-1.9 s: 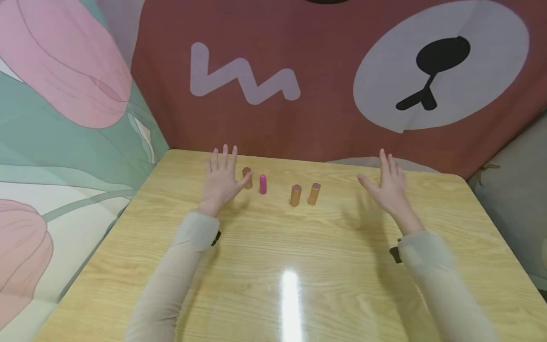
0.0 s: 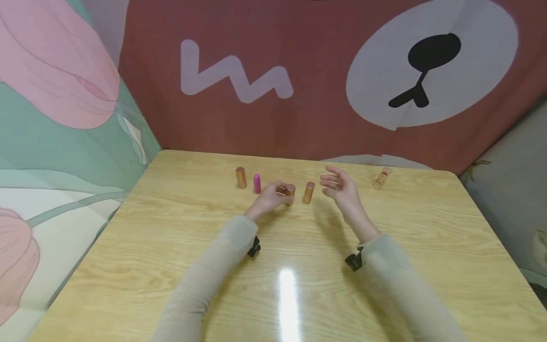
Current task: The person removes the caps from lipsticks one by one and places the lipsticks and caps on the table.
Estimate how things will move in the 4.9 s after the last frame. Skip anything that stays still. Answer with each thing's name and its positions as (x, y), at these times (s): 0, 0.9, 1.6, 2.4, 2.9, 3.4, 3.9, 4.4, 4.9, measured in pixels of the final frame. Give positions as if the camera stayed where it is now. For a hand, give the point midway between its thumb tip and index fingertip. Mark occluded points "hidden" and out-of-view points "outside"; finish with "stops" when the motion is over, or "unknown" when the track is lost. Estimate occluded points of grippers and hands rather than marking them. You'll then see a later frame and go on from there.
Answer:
rose-gold lipstick: (289, 200) (282, 204) (267, 205) (273, 206) (274, 204) (278, 199) (276, 193) (256, 185) (225, 178)
rose-gold lipstick cap: (291, 191) (283, 189) (273, 189) (279, 191) (282, 188) (288, 183) (301, 174) (322, 169) (342, 175)
left hand: (294, 194) (288, 190) (276, 194) (281, 198) (282, 196) (286, 192) (282, 191) (261, 183) (229, 174)
right hand: (328, 178) (308, 180) (283, 187) (283, 187) (286, 185) (291, 180) (305, 172) (327, 165) (344, 171)

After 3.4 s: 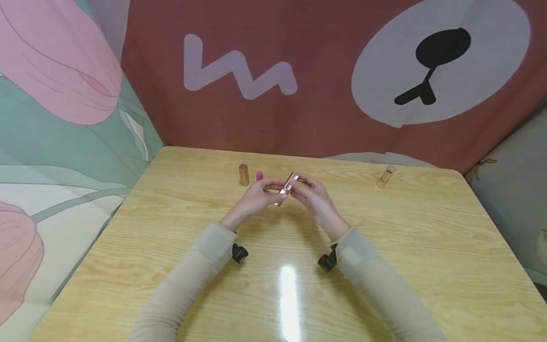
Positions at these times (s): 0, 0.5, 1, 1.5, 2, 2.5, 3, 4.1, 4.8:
rose-gold lipstick: (281, 197) (280, 191) (259, 183) (228, 175) (216, 175) (218, 176) (214, 180) (213, 184) (212, 185)
rose-gold lipstick cap: (291, 181) (305, 171) (327, 167) (347, 173) (363, 180) (368, 187) (373, 193) (381, 198) (381, 198)
left hand: (290, 190) (286, 189) (265, 181) (231, 171) (220, 170) (220, 174) (218, 177) (216, 185) (214, 183)
right hand: (295, 178) (309, 170) (331, 163) (349, 169) (363, 176) (368, 185) (373, 191) (381, 197) (385, 197)

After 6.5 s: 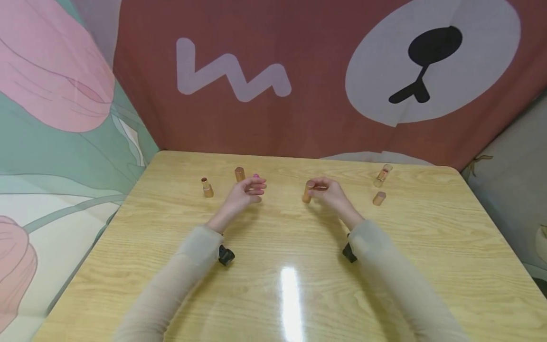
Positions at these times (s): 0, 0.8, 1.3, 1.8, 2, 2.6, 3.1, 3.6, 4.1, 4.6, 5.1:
rose-gold lipstick: (307, 198) (294, 192) (289, 193) (286, 194) (286, 195) (287, 195) (286, 195) (284, 194) (269, 189) (253, 184) (242, 180)
rose-gold lipstick cap: (309, 187) (302, 178) (297, 178) (294, 179) (294, 178) (295, 180) (295, 180) (298, 175) (309, 172) (323, 172) (339, 169)
left hand: (265, 189) (287, 190) (292, 189) (292, 188) (293, 187) (295, 187) (295, 188) (290, 190) (275, 185) (258, 180) (246, 176)
right hand: (310, 187) (306, 176) (301, 176) (299, 176) (298, 175) (299, 177) (300, 178) (303, 174) (313, 171) (330, 167) (346, 166)

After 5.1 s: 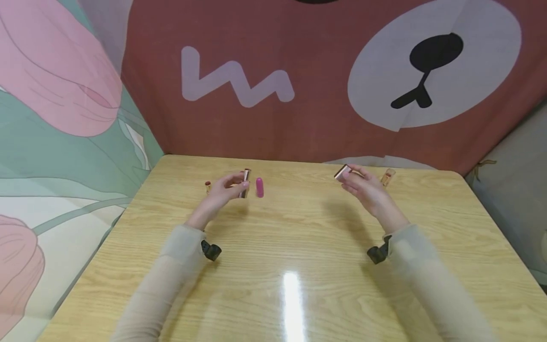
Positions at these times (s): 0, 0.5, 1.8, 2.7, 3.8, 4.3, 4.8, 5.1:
rose-gold lipstick: (245, 183) (224, 174) (187, 179) (190, 192) (195, 194) stops
rose-gold lipstick cap: (342, 173) (362, 169) (407, 182) hidden (405, 206) stops
left hand: (249, 180) (228, 171) (188, 174) (190, 187) (198, 189) (199, 190) (196, 190) (185, 181)
right hand: (349, 170) (367, 166) (411, 179) unknown

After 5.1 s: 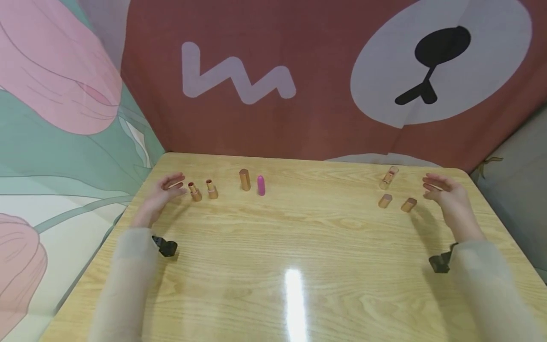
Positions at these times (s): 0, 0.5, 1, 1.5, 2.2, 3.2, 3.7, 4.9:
pink lipstick: (262, 190) (262, 190) (262, 190) (262, 190) (262, 191) (271, 196) (283, 200) (295, 196)
pink lipstick cap: (261, 181) (261, 181) (261, 181) (261, 181) (261, 181) (270, 181) (285, 184) (303, 185)
left hand: (186, 180) (195, 162) (237, 174) (253, 184) (264, 183) (275, 182) (288, 191) (301, 196)
right hand: (426, 183) (397, 172) (369, 177) (348, 183) (332, 184) (321, 183) (311, 183) (302, 185)

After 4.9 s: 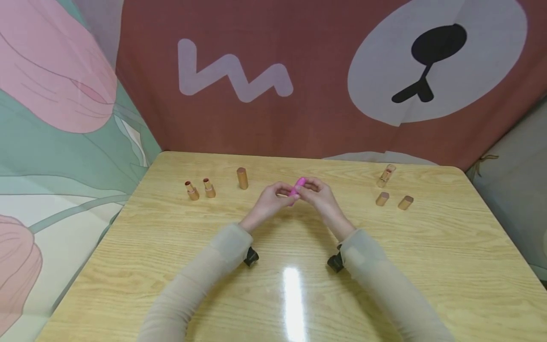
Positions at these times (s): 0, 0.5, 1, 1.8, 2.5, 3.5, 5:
pink lipstick: (292, 195) (293, 196) (284, 197) (248, 181) (225, 172) (183, 172) (182, 194)
pink lipstick cap: (300, 183) (301, 183) (309, 181) (338, 173) (358, 168) (402, 167) (419, 201)
left hand: (299, 194) (299, 195) (290, 194) (252, 176) (228, 167) (186, 167) (185, 189)
right hand: (300, 184) (304, 183) (310, 179) (341, 170) (359, 165) (405, 164) (418, 200)

